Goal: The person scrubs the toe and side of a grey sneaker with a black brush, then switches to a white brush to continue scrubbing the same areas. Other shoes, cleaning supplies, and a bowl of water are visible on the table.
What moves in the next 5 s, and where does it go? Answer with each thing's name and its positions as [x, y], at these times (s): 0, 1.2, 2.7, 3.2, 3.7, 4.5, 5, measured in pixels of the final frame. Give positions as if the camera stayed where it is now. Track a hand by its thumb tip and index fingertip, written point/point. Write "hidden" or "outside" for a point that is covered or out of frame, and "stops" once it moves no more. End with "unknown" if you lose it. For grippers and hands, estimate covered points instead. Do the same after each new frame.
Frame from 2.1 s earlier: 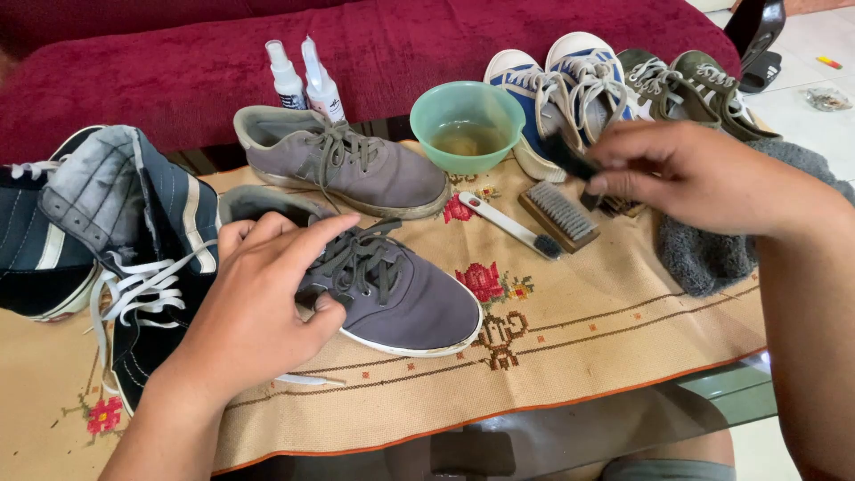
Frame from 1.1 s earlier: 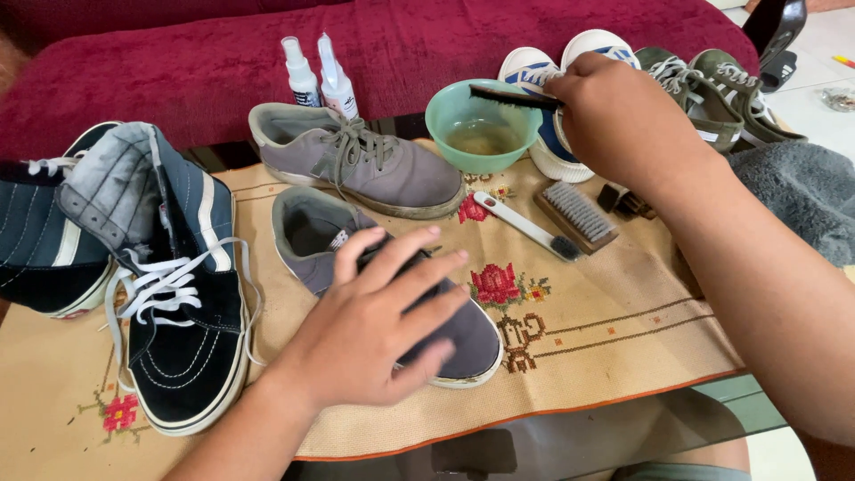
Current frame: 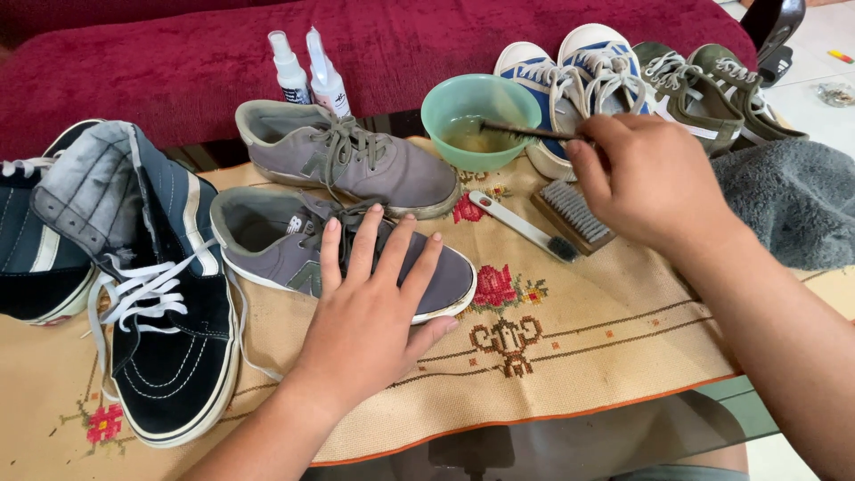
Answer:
long black brush: [577, 139] [524, 250] [528, 247] [522, 250] [526, 247] [525, 256] [536, 254]
left hand: [457, 321]/[437, 241] [441, 328]/[434, 243] [459, 322]/[433, 243] stops
right hand: [573, 149]/[588, 151] [502, 236]/[535, 261] [510, 224]/[543, 249] [500, 229]/[534, 255] [509, 223]/[543, 251] [504, 235]/[543, 260] [523, 233]/[564, 258]

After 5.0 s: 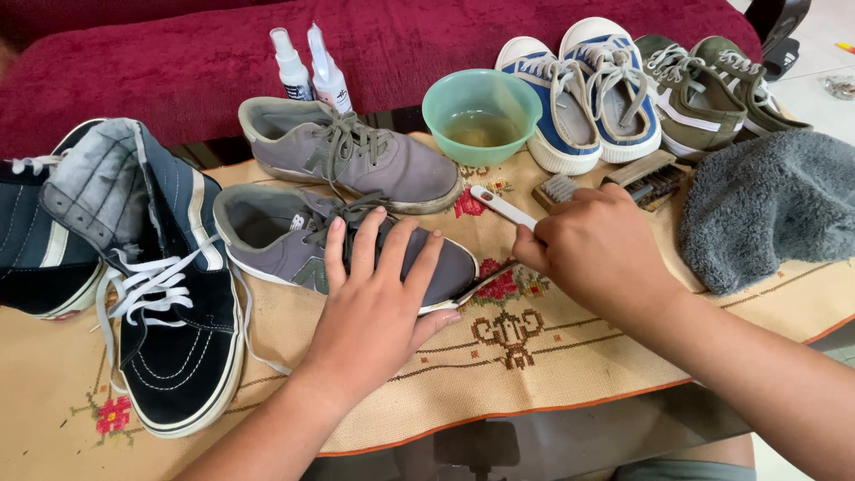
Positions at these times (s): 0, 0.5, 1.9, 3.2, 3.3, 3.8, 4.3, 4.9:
long black brush: [537, 249] [543, 266] [535, 260] [547, 239] [534, 252] [530, 260] [531, 257] [547, 238]
right hand: [524, 227]/[565, 252] [521, 242]/[567, 271] [499, 248]/[545, 267] [520, 226]/[567, 240] [503, 239]/[553, 259] [499, 244]/[545, 265] [497, 242]/[547, 263] [522, 225]/[560, 237]

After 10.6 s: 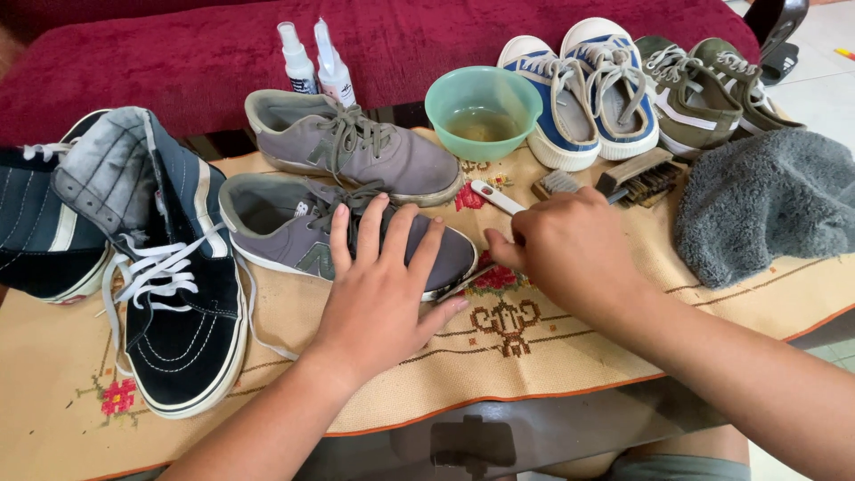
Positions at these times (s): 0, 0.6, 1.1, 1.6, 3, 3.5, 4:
dark grey sneaker with white sole: [346, 237] [346, 236] [347, 236] [348, 260] [358, 263] stops
long black brush: [525, 249] [530, 246] [532, 226] [530, 231] [502, 267] [511, 258] [502, 268]
left hand: [465, 300]/[436, 225] [459, 294]/[436, 228] [455, 293]/[438, 231] [466, 358]/[444, 249] [469, 398]/[445, 306] stops
right hand: [489, 235]/[540, 250] [496, 231]/[540, 245] [509, 218]/[547, 227] [512, 222]/[544, 233] [483, 251]/[520, 265] [497, 237]/[535, 254] [479, 256]/[519, 268]

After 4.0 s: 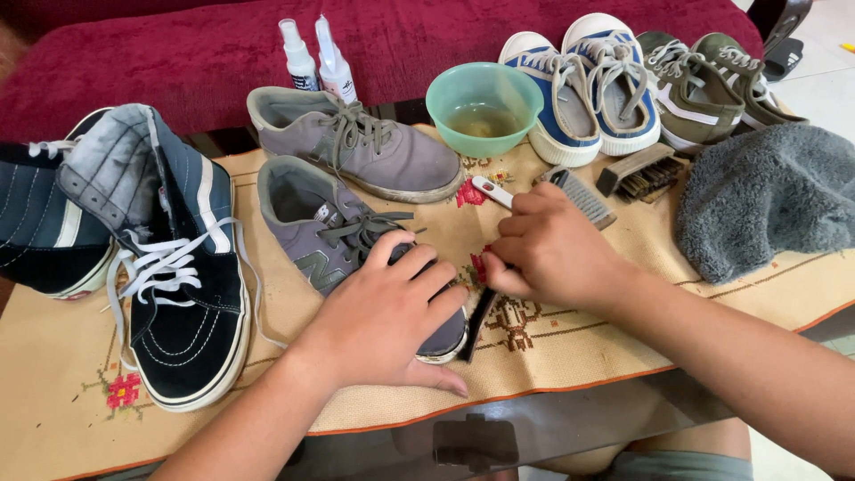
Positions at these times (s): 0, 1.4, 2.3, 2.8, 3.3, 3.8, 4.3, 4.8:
long black brush: [502, 263] [513, 241] [617, 145] [592, 155] stops
white-handled brush: [509, 200] [509, 200] [509, 200] [521, 207] [497, 206] [512, 208] [455, 330] [459, 329]
left hand: [472, 394]/[449, 297] [473, 396]/[452, 295] [447, 388]/[451, 280] [438, 345]/[443, 253] [456, 343]/[455, 246] [446, 359]/[464, 257] [386, 323]/[467, 257] [392, 320]/[468, 260]
right hand: [480, 252]/[520, 264] [493, 226]/[530, 239] [601, 154]/[621, 143] [532, 229]/[535, 213] [524, 215]/[524, 201] [546, 196]/[512, 193] [467, 349]/[464, 326] [458, 349]/[488, 339]

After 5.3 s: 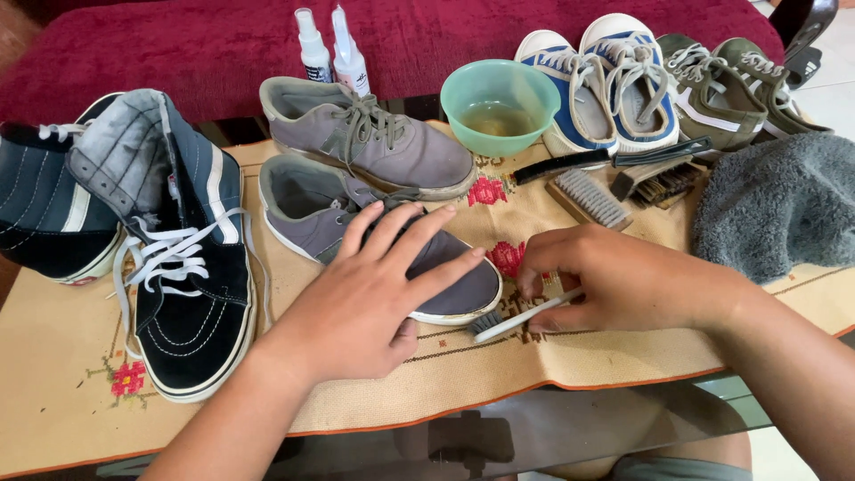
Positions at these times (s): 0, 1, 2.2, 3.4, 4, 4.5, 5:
dark grey sneaker with white sole: [378, 243] [387, 225] [383, 232] stops
white-handled brush: [532, 313] [520, 264] [532, 265] [550, 242] [557, 240] [553, 261] [555, 243]
left hand: [408, 322]/[481, 254] [429, 308]/[461, 274] [466, 302]/[445, 280] [487, 309]/[449, 278] [456, 294]/[446, 279] [449, 316]/[448, 282] [468, 300]/[446, 283]
right hand: [533, 329]/[531, 308] [521, 231]/[503, 244] [534, 237]/[518, 253] [557, 215]/[533, 229] [554, 201]/[543, 225] [551, 236]/[538, 253] [557, 212]/[541, 230]

